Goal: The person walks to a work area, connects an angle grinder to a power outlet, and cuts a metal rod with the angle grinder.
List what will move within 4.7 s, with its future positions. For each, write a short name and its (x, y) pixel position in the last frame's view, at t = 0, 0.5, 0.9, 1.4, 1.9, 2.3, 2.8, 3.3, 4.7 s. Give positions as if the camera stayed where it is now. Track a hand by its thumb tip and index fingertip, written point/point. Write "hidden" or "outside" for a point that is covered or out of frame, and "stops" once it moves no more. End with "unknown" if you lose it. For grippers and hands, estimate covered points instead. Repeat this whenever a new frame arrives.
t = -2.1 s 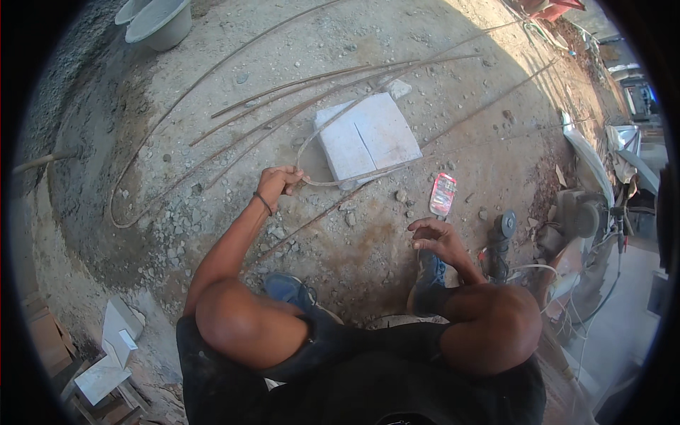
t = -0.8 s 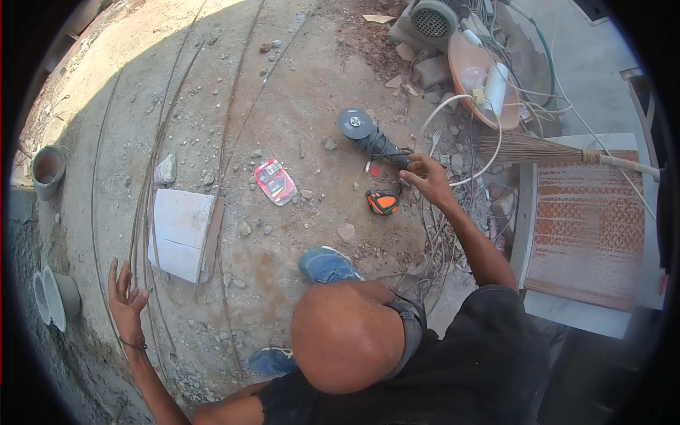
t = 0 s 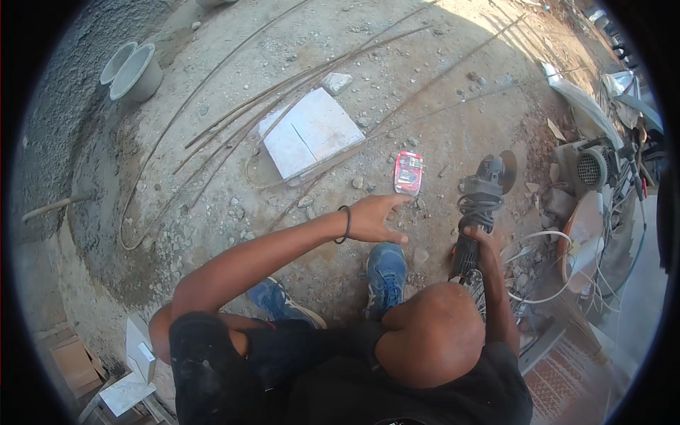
dark grey corded angle grinder: (480, 207) (461, 162) (391, 145) (394, 145) (443, 146) (386, 143) (350, 99) (321, 112) (432, 155)
left hand: (401, 240)/(407, 196) (450, 225)/(443, 173) (398, 190)/(403, 162) (411, 187)/(406, 163) (340, 114)/(366, 120) (367, 148)/(363, 94) (375, 117)/(322, 61) (360, 136)/(288, 79) (364, 153)/(390, 119)
right hand: (468, 230)/(469, 219) (434, 190)/(447, 164) (423, 215)/(426, 181) (397, 228)/(416, 175) (440, 243)/(449, 178) (423, 244)/(433, 167) (459, 232)/(372, 233) (369, 171)/(394, 153) (501, 207)/(493, 167)

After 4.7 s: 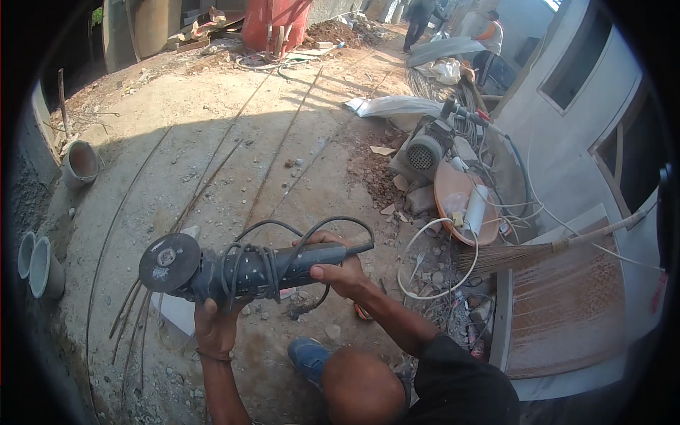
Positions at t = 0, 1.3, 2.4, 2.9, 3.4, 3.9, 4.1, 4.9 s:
dark grey corded angle grinder: (242, 272) (161, 285) (106, 307) (136, 301) (220, 282) (185, 309) (177, 316) (199, 301)
cream power strip with white cable: (458, 219) (458, 219) (458, 219) (458, 219) (458, 219) (458, 215) (459, 216) (441, 272)
left hand: (198, 300)/(207, 264) (124, 293)/(129, 281) (83, 324)/(83, 308) (104, 304)/(122, 272) (204, 266)/(217, 255) (169, 293)/(180, 287) (160, 298)/(170, 291) (186, 285)/(197, 280)
right hand: (309, 271)/(297, 243) (446, 140)/(437, 147) (483, 237)/(481, 242) (420, 322)/(435, 311) (421, 307)/(430, 307) (452, 212)/(458, 226) (459, 219)/(463, 232) (432, 286)/(441, 293)

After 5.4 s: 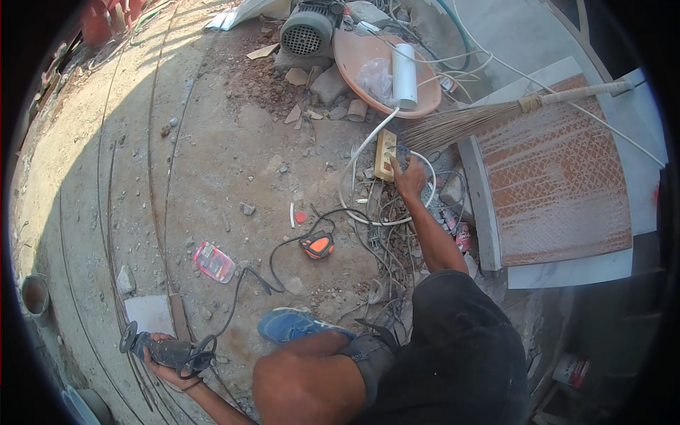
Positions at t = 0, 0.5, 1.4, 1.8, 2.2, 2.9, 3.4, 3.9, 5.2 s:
dark grey corded angle grinder: (165, 352) (173, 346) (175, 346) (177, 342) (171, 339) (167, 344) (162, 348) (167, 344) (143, 368)
left hand: (146, 347)/(152, 336) (153, 339)/(158, 328) (154, 341)/(159, 329) (155, 337)/(160, 325) (152, 336)/(154, 322) (153, 345)/(149, 317) (148, 349)/(145, 326) (150, 343)/(152, 322) (136, 357)/(136, 357)
right hand: (390, 163)/(407, 163) (406, 154)/(402, 145) (400, 150)/(400, 141) (336, 238)/(340, 224) (368, 229)/(380, 225) (405, 144)/(409, 145) (395, 150)/(400, 148) (394, 156)/(399, 152) (263, 334)/(262, 331)

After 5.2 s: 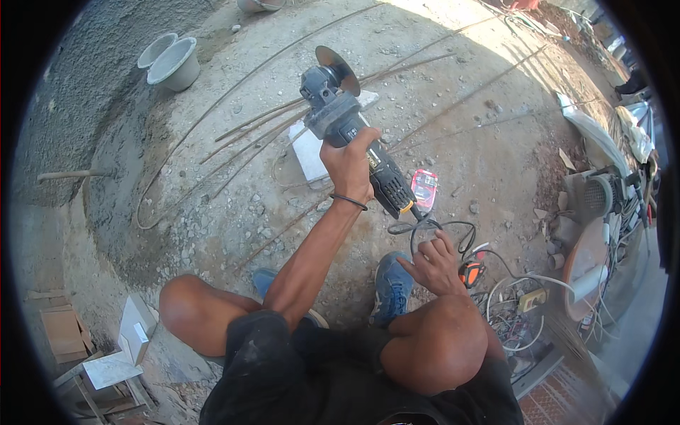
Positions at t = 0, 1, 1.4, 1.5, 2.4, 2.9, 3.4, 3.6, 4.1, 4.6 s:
dark grey corded angle grinder: (353, 136) (343, 151) (349, 150) (349, 150) (376, 144) (367, 139) (362, 169) (362, 200) (312, 202) (290, 195)
long bent metal rod: (282, 185) (282, 185) (282, 185) (282, 185) (282, 185) (282, 185) (287, 173) (288, 173) (275, 171) (275, 171)
left hand: (372, 129)/(363, 127) (343, 128)/(343, 130) (351, 129)/(349, 130) (350, 130)/(348, 130) (396, 148)/(385, 143) (369, 167)/(363, 155) (294, 158)/(299, 166) (297, 159)/(302, 166) (284, 199)/(298, 199) (297, 208)/(305, 208)
right hand: (409, 259)/(417, 258) (427, 220)/(439, 197) (408, 224)/(412, 203) (398, 218)/(408, 198) (397, 223)/(411, 185) (368, 188)/(382, 165) (356, 221)/(376, 194) (349, 251)/(377, 220) (310, 243)/(332, 217) (292, 231)/(311, 215)

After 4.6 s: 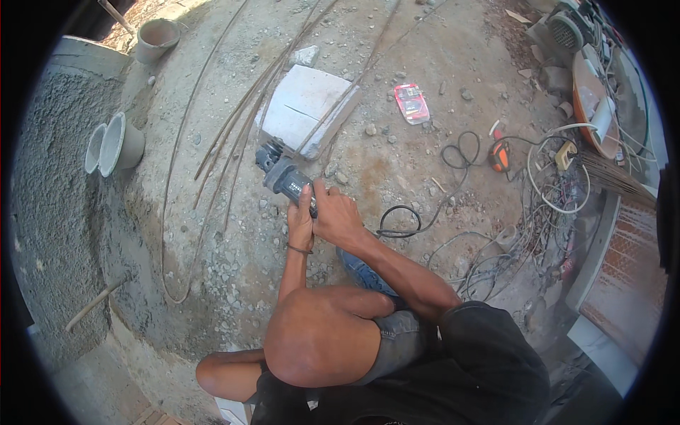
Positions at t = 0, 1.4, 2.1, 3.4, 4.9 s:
dark grey corded angle grinder: (290, 181) (317, 122) (352, 122) (337, 143) (342, 146)
long bent metal rod: (258, 152) (258, 152) (258, 152) (272, 170) (271, 171)
left hand: (304, 187)/(312, 184) (354, 143)/(329, 150) (410, 191)/(393, 177) (267, 156)/(277, 159) (267, 156)/(276, 159)
right hand: (313, 212)/(322, 186) (341, 170)/(355, 147) (349, 161)/(356, 145) (350, 168)/(354, 140) (354, 173)/(357, 145)

